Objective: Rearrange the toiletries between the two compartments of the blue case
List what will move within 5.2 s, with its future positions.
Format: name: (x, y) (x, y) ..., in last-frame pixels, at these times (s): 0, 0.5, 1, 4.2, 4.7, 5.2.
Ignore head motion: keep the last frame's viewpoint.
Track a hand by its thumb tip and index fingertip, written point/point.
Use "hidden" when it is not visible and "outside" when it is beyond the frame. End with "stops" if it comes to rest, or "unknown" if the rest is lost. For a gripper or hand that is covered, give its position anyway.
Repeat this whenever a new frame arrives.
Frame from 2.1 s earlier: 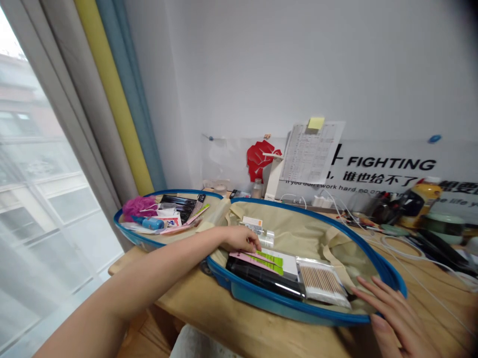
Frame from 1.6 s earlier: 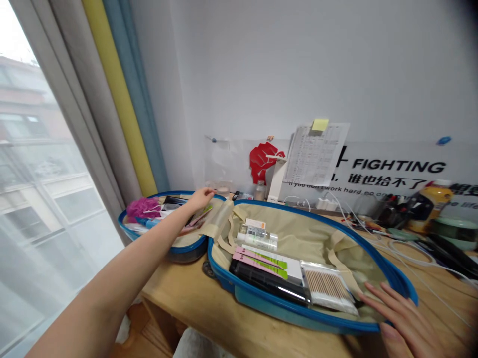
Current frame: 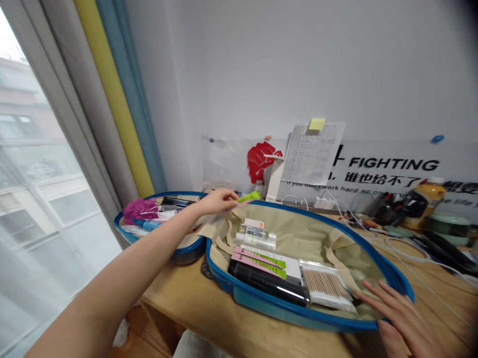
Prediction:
pink and green sachet: (243, 199) (268, 252) (267, 253) (263, 252) stops
small blue bottle: (148, 225) (148, 225) (148, 225) hidden hidden (181, 204)
left hand: (237, 203)/(236, 202) (262, 248)/(262, 247) (259, 250)/(261, 249) (172, 227)/(158, 227) unknown

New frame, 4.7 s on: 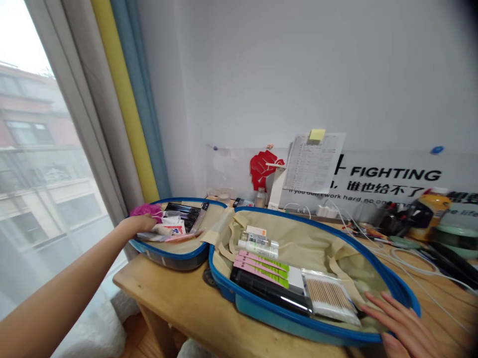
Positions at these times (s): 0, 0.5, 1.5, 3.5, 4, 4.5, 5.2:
small blue bottle: hidden (186, 211) (312, 260) (317, 265) stops
toothpaste tube: (172, 230) (172, 230) (172, 230) (176, 229) (169, 215) (202, 192) (309, 239)

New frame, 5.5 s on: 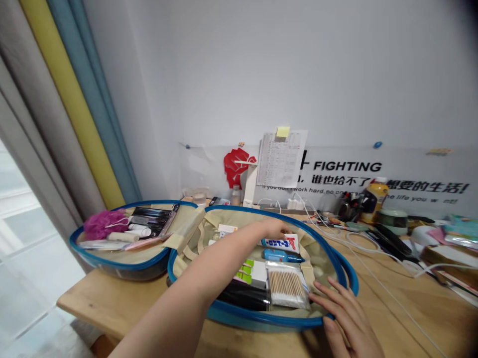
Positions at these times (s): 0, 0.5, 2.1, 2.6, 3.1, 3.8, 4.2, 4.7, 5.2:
small metal tweezers: hidden hidden hidden (179, 226) (242, 206) (258, 254) (255, 252) (256, 253) (248, 223)
left hand: (284, 239)/(289, 237) (284, 242)/(284, 238) (172, 238)/(165, 237) (182, 229)/(180, 224) (241, 207)/(242, 213) (252, 253)/(254, 253) (249, 257)/(251, 255) (250, 255)/(252, 252) (255, 214)/(255, 233)

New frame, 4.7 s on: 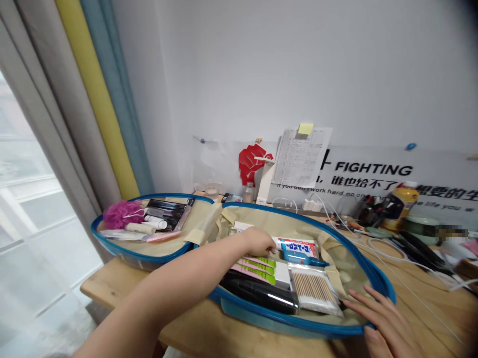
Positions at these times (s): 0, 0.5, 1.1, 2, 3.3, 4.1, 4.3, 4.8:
small metal tweezers: (275, 254) (269, 222) (274, 228) (278, 250) (269, 222) (280, 252) (279, 254) (278, 255)
left hand: (269, 255)/(270, 253) (278, 214)/(276, 233) (279, 222)/(284, 233) (277, 253)/(280, 251) (269, 217)/(277, 223) (280, 254)/(282, 252) (276, 259)/(279, 257) (277, 258)/(278, 258)

